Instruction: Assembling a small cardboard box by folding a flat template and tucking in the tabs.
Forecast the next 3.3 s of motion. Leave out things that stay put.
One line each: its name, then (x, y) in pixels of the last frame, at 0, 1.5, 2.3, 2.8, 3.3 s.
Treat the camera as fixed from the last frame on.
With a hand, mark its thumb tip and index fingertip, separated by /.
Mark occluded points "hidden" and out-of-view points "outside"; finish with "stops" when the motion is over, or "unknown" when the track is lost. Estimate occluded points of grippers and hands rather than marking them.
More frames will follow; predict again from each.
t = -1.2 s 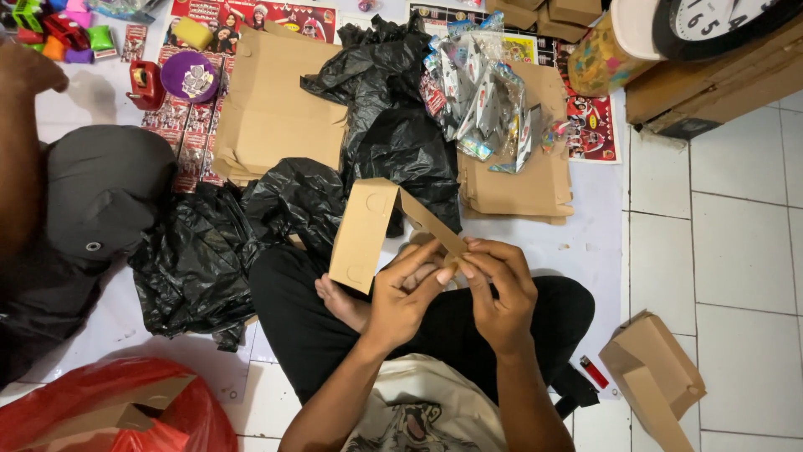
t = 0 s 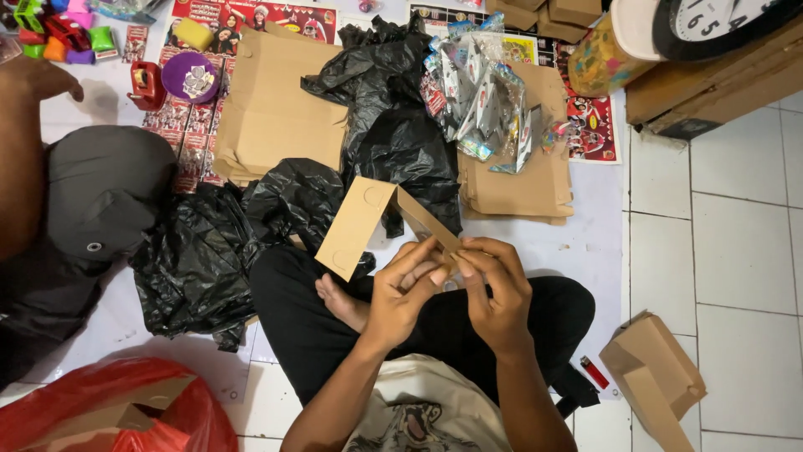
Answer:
small brown folded cardboard box: (376, 211) (385, 224) (382, 235) (394, 238) (412, 228)
left hand: (440, 274)/(435, 233) (436, 258)/(418, 229) (409, 247)/(407, 222) (433, 260)/(436, 247) (360, 236)/(365, 212)
right hand: (462, 258)/(456, 250) (435, 264)/(442, 250) (443, 268)/(452, 235) (433, 268)/(443, 238) (458, 282)/(471, 245)

